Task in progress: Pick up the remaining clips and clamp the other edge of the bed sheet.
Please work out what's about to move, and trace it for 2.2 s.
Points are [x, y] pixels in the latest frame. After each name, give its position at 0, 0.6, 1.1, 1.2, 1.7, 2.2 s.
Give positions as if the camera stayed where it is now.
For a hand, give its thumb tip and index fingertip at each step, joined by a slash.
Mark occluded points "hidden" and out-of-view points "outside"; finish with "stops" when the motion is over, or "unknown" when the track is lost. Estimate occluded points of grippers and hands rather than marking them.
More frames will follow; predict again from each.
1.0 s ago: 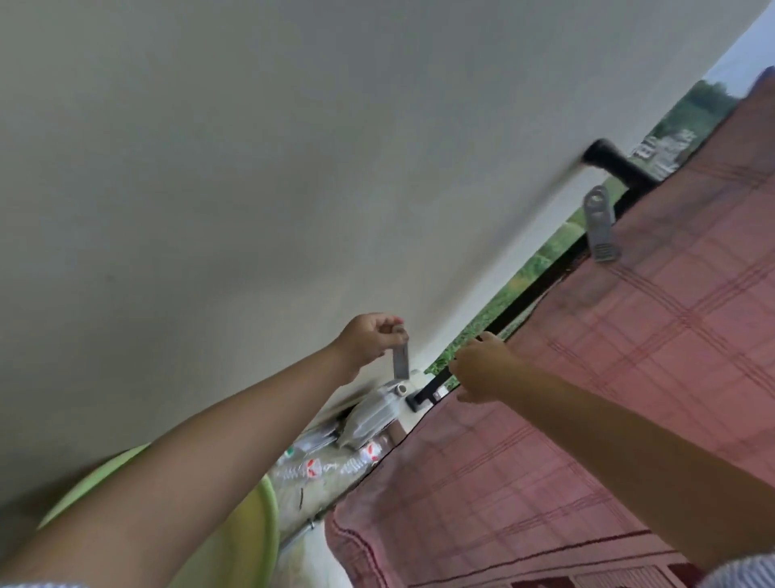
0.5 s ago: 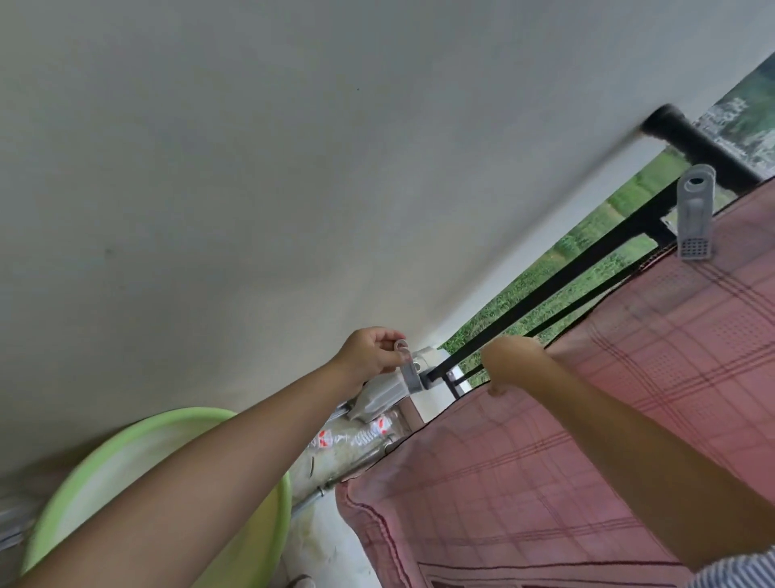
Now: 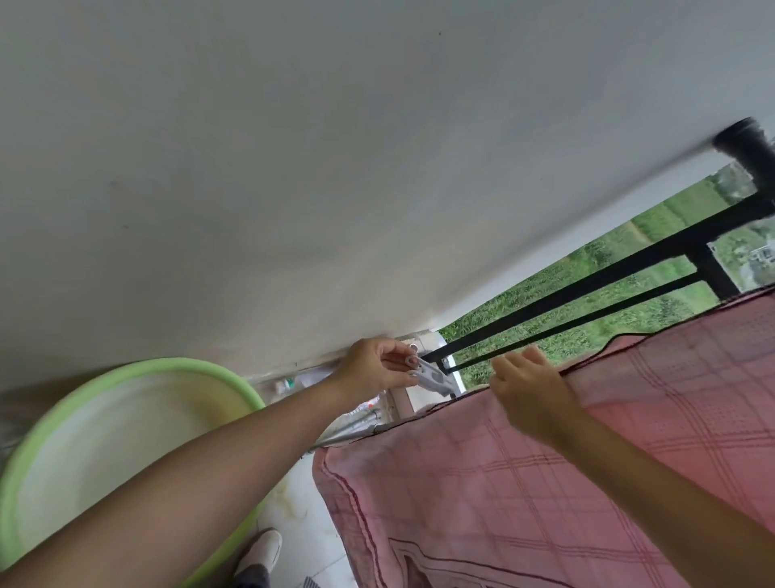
gray plastic clip: [432, 377] [466, 394] [474, 392] [473, 390] [466, 393] [466, 393]
left hand: [408, 386]/[409, 362] [451, 398]/[450, 377] [462, 396]/[462, 376] [458, 396]/[459, 376] [452, 357]/[458, 317] outside
right hand: [518, 389]/[510, 397] [515, 390]/[507, 407] [513, 399]/[503, 412] [511, 397]/[502, 407] [563, 399]/[538, 384] outside

